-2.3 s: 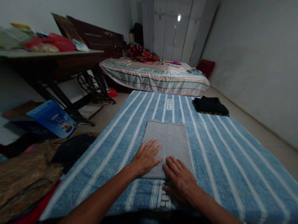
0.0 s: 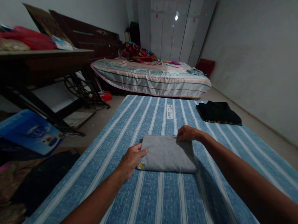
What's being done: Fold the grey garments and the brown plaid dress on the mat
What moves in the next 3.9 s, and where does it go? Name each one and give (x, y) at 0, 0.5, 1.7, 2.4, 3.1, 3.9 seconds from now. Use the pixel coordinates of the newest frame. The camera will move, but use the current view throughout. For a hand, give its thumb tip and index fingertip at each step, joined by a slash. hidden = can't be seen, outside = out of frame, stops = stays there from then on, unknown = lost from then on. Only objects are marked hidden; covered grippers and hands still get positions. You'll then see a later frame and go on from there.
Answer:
grey T-shirt: (167, 153) (165, 153) (166, 152) (166, 153) (166, 153) (172, 137)
left hand: (151, 151)/(153, 145) (146, 151)/(142, 141) (143, 145)/(142, 140) (160, 151)/(157, 141) (149, 141)/(150, 136) (147, 130)/(146, 128)
right hand: (180, 141)/(179, 142) (179, 138)/(179, 136) (191, 146)/(189, 144) (172, 151)/(177, 141) (181, 139)/(184, 140) (209, 165)/(209, 169)

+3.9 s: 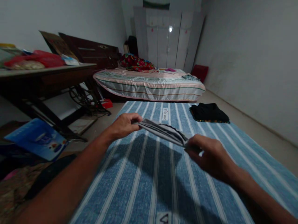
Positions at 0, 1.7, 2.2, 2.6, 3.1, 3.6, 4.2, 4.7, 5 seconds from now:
grey T-shirt: (163, 132) (165, 183) (162, 183) (151, 183) (158, 191) (159, 189) (156, 191) stops
left hand: (142, 127)/(142, 125) (167, 210)/(162, 203) (169, 213)/(163, 202) outside/(143, 221) (132, 173)/(130, 171) (134, 178)/(130, 176) (132, 187)/(131, 186) (133, 189)/(130, 188) (130, 190)/(127, 190)
right hand: (188, 149)/(188, 152) (134, 162)/(134, 157) (126, 158)/(128, 154) (155, 146)/(155, 140) (177, 164)/(181, 156) (177, 162)/(180, 155) (179, 167)/(184, 174) (179, 177)/(182, 180) (180, 169)/(185, 179)

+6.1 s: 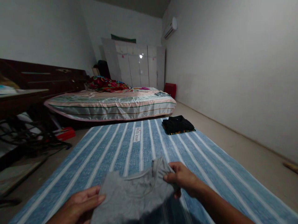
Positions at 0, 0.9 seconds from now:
grey T-shirt: (137, 194) (177, 119)
left hand: (115, 186)/(118, 178) (169, 121)/(167, 121)
right hand: (164, 180)/(162, 178) (189, 118)/(190, 119)

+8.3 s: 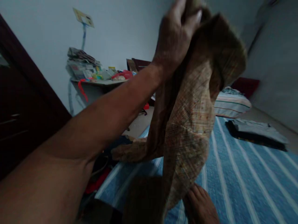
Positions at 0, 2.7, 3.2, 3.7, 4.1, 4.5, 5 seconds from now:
brown plaid dress: (189, 118) hidden (179, 169) (179, 168) (183, 164) (186, 172) (183, 178)

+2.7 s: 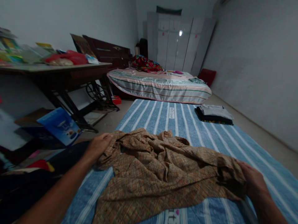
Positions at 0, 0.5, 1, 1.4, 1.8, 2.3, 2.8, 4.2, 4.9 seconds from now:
brown plaid dress: hidden (156, 168) (157, 166) (159, 163) (162, 172) (160, 177) (161, 180) (160, 185) (162, 185)

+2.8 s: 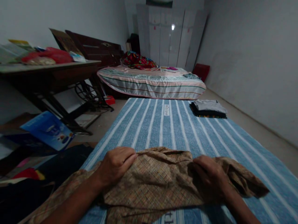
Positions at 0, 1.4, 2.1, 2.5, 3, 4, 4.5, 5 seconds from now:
brown plaid dress: (156, 180) (155, 184) (157, 185) (158, 186) (159, 187) (158, 185) (155, 184) (155, 185)
left hand: (135, 155)/(135, 160) (149, 192)/(148, 198) (153, 180)/(147, 180) (150, 180)/(150, 182) (154, 179)/(156, 175) (144, 181)/(152, 173) (136, 189)/(145, 180) (138, 183)/(142, 178)
right hand: (194, 165)/(191, 167) (174, 163)/(174, 167) (178, 173)/(174, 175) (178, 177)/(176, 177) (177, 173)/(179, 172) (197, 185)/(199, 189) (192, 195)/(196, 199) (194, 183)/(192, 187)

